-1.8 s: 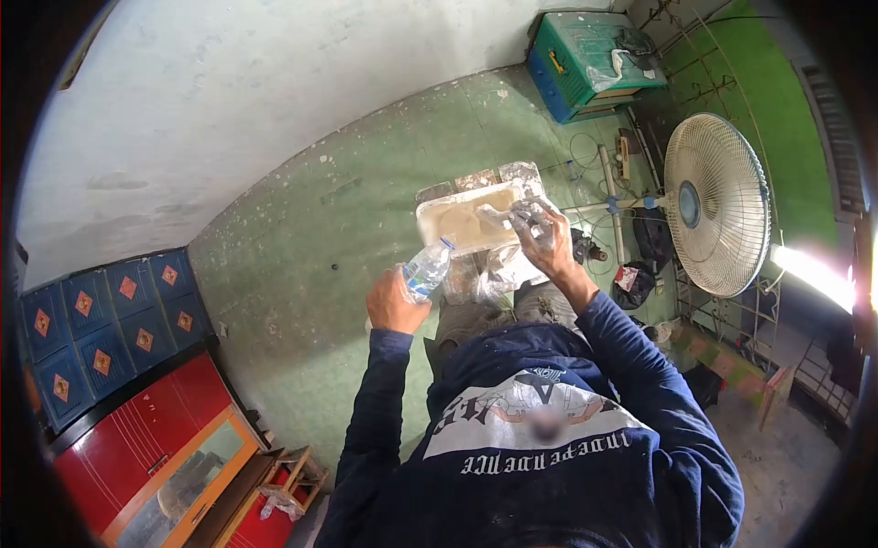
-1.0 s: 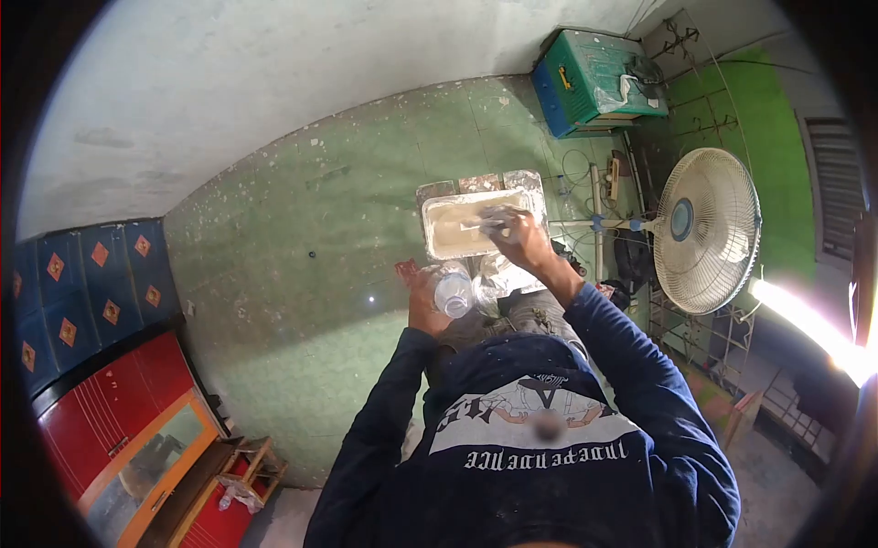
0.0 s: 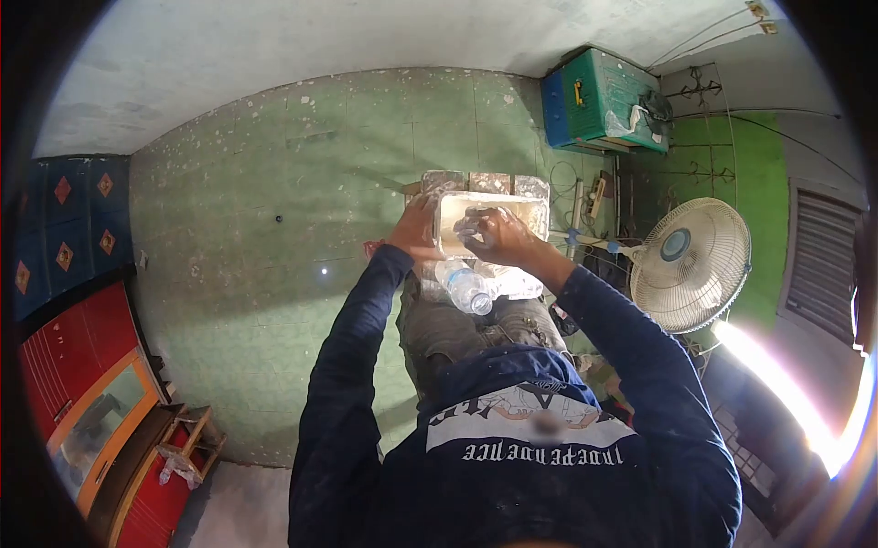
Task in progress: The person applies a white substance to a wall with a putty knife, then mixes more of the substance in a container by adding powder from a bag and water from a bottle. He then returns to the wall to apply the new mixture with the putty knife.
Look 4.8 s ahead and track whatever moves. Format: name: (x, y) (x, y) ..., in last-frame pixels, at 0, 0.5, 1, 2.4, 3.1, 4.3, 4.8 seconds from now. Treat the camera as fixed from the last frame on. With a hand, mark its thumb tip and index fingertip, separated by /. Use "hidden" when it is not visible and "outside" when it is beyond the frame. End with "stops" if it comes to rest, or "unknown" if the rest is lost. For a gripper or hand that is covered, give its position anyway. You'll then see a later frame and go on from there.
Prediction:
putty knife: (469, 227) (471, 219) (467, 213) (509, 217) (475, 228) (468, 217) (471, 218)
left hand: (442, 249)/(441, 189) (443, 247)/(436, 197) (448, 244)/(438, 198) (460, 246)/(451, 200) (452, 247)/(441, 198) (454, 237)/(437, 197) (444, 242)/(424, 201)
right hand: (465, 236)/(461, 221) (475, 222)/(468, 213) (453, 210)/(462, 201) (502, 221)/(511, 213) (473, 233)/(467, 216) (460, 226)/(458, 206) (462, 230)/(457, 207)

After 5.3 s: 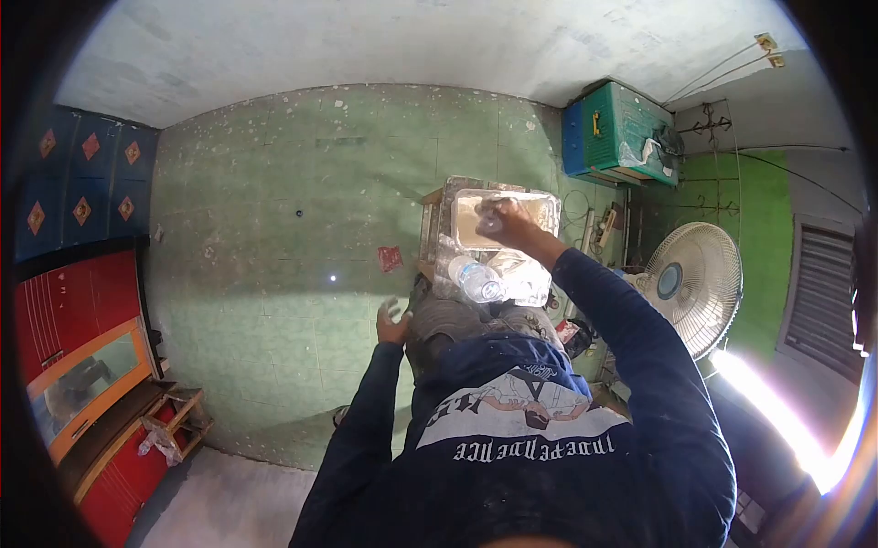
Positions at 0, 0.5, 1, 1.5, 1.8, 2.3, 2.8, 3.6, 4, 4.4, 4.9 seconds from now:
putty knife: (488, 219) (487, 220) (492, 223) (507, 214) (525, 217) (528, 218) (505, 212) (497, 214) (491, 212) (521, 222) (499, 229)
left hand: (408, 312)/(392, 292) (443, 256)/(421, 212) (472, 248)/(470, 185) stops
right hand: (476, 227)/(478, 206) (477, 229)/(475, 205) (483, 229)/(482, 207) (497, 215)/(505, 204) (518, 216)/(532, 202) (525, 226)/(526, 219) (494, 216)/(501, 204) (487, 212)/(491, 210) (478, 214)/(487, 202) (516, 219)/(526, 207) (497, 234)/(496, 218)

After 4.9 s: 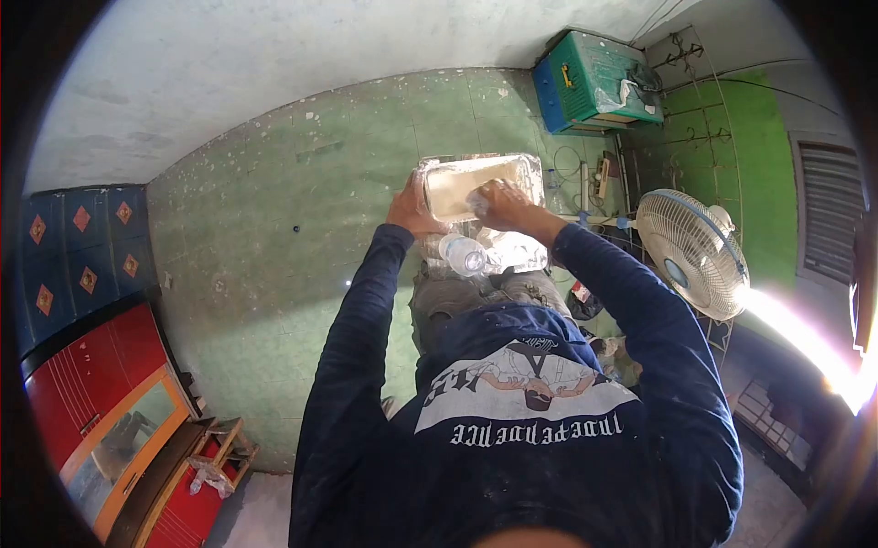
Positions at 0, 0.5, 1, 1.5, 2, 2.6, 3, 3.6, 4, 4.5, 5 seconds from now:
putty knife: (477, 200) (461, 182) (491, 192) (457, 193) (466, 193) (502, 179) (491, 179) (478, 174) (480, 182) (483, 184) (508, 184)
right hand: (476, 206)/(472, 190) (457, 186)/(458, 178) (491, 198)/(491, 182) (466, 206)/(454, 195) (465, 203)/(469, 199) (501, 187)/(504, 173) (480, 183)/(489, 167) (463, 173)/(467, 176) (468, 181)/(468, 179) (479, 185)/(481, 176) (501, 184)/(513, 179)

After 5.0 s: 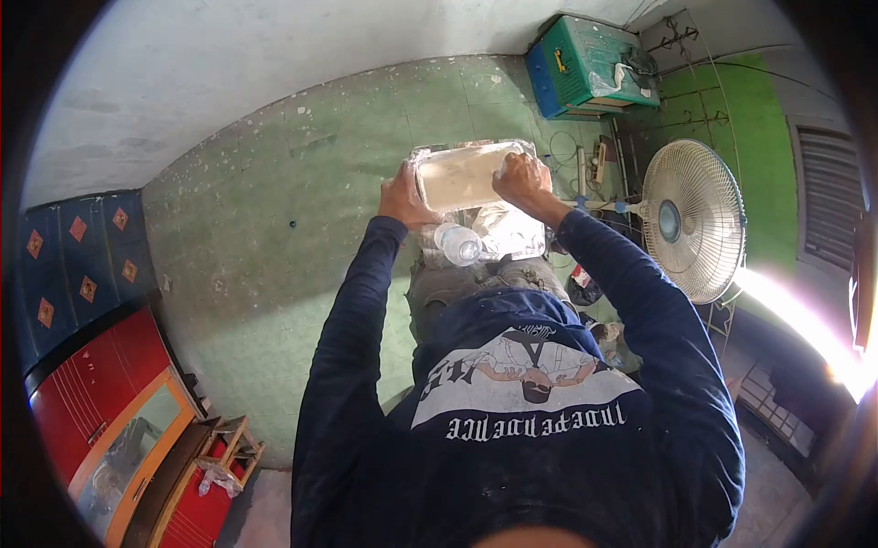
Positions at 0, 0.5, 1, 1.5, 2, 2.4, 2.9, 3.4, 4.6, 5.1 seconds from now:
putty knife: (502, 171) (496, 173) (492, 169) (461, 167) (456, 179) (475, 175) (490, 180) (483, 175) (466, 171) (449, 177)
right hand: (494, 171)/(507, 166) (497, 181)/(492, 171) (479, 171)/(493, 156) (449, 168)/(454, 176) (454, 176)/(451, 170) (472, 179)/(472, 167) (488, 178)/(495, 170) (485, 183)/(482, 178) (466, 179)/(466, 175) (451, 184)/(451, 173)

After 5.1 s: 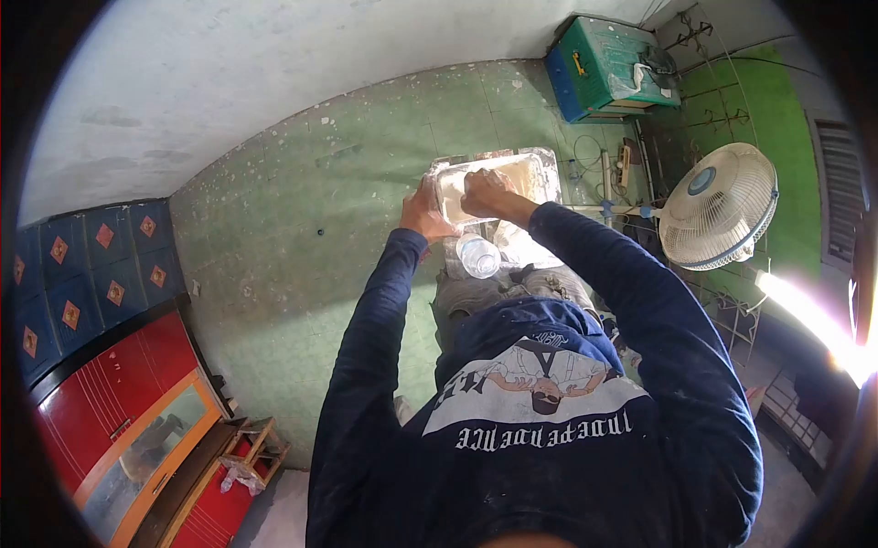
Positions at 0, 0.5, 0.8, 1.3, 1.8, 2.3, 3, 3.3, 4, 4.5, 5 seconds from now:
clear plastic water bottle: (477, 256) (477, 256) (477, 256) (477, 256) (477, 256) (477, 256) (477, 256) (477, 256) (477, 258) (480, 259) (532, 266)
putty knife: (468, 189) (499, 184) (497, 183) (480, 180) (481, 185) (492, 176) (516, 177) (520, 183) (533, 166) stops
plastic bag of white powder: (523, 245) (523, 245) (523, 245) (523, 245) (523, 245) (523, 245) (523, 245) (523, 245) (524, 242) (531, 242) (593, 236)
left hand: (459, 229)/(438, 171) (460, 228)/(442, 171) (461, 229)/(441, 173) (461, 226)/(444, 171) (461, 227)/(443, 170) (461, 226)/(444, 171) (461, 227)/(439, 170) (462, 227)/(438, 170) (480, 282)/(458, 239) (489, 268)/(475, 239) (544, 280)/(528, 245)
right hand: (470, 197)/(470, 185) (508, 191)/(504, 173) (515, 189)/(501, 171) (485, 193)/(476, 184) (486, 197)/(485, 192) (497, 186)/(491, 180) (514, 183)/(513, 167) (512, 186)/(510, 168) (527, 247)/(528, 233) (548, 242)/(535, 234) (611, 251)/(606, 238)

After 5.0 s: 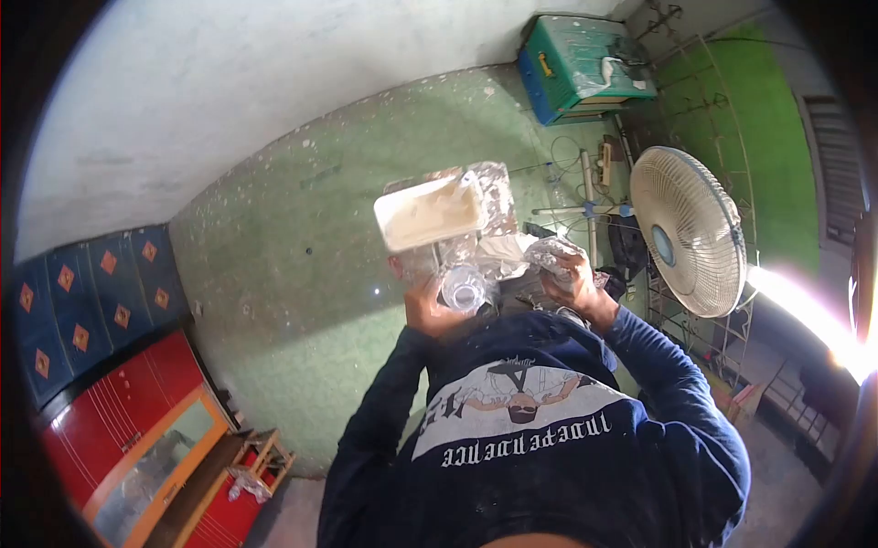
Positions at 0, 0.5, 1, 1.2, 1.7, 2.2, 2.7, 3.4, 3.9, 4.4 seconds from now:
clear plastic water bottle: (464, 286) (574, 101) (584, 15) (583, 18) (586, 32) stops
putty knife: (469, 182) (469, 182) (469, 182) (469, 182) (469, 182) (469, 182) (469, 182) (469, 182) (437, 186) (324, 204)
white rectangular mixing tub: (429, 212) (429, 212) (429, 212) (429, 212) (429, 212) (429, 212) (429, 212) (431, 214) (415, 239) (333, 264)
plastic bag of white powder: (521, 253) (638, 104) (609, 22) (606, 32) (597, 60) (592, 63) stops
left hand: (475, 300)/(456, 267) (583, 137)/(571, 77) (585, 25)/(574, 3) (587, 27)/(583, 10) (589, 40)/(584, 24) (582, 45)/(572, 23) (601, 62)/(588, 50) (411, 244)/(396, 204) (412, 275)/(374, 240) (362, 305)/(304, 282)
right hand: (542, 267)/(531, 256) (662, 81)/(659, 72) (622, 15)/(620, 12) (621, 23)/(620, 21) (615, 55)/(614, 53) (604, 56)/(609, 57) (554, 77)/(571, 72) (507, 197)/(511, 192) (483, 201)/(474, 206) (417, 165)/(397, 174)

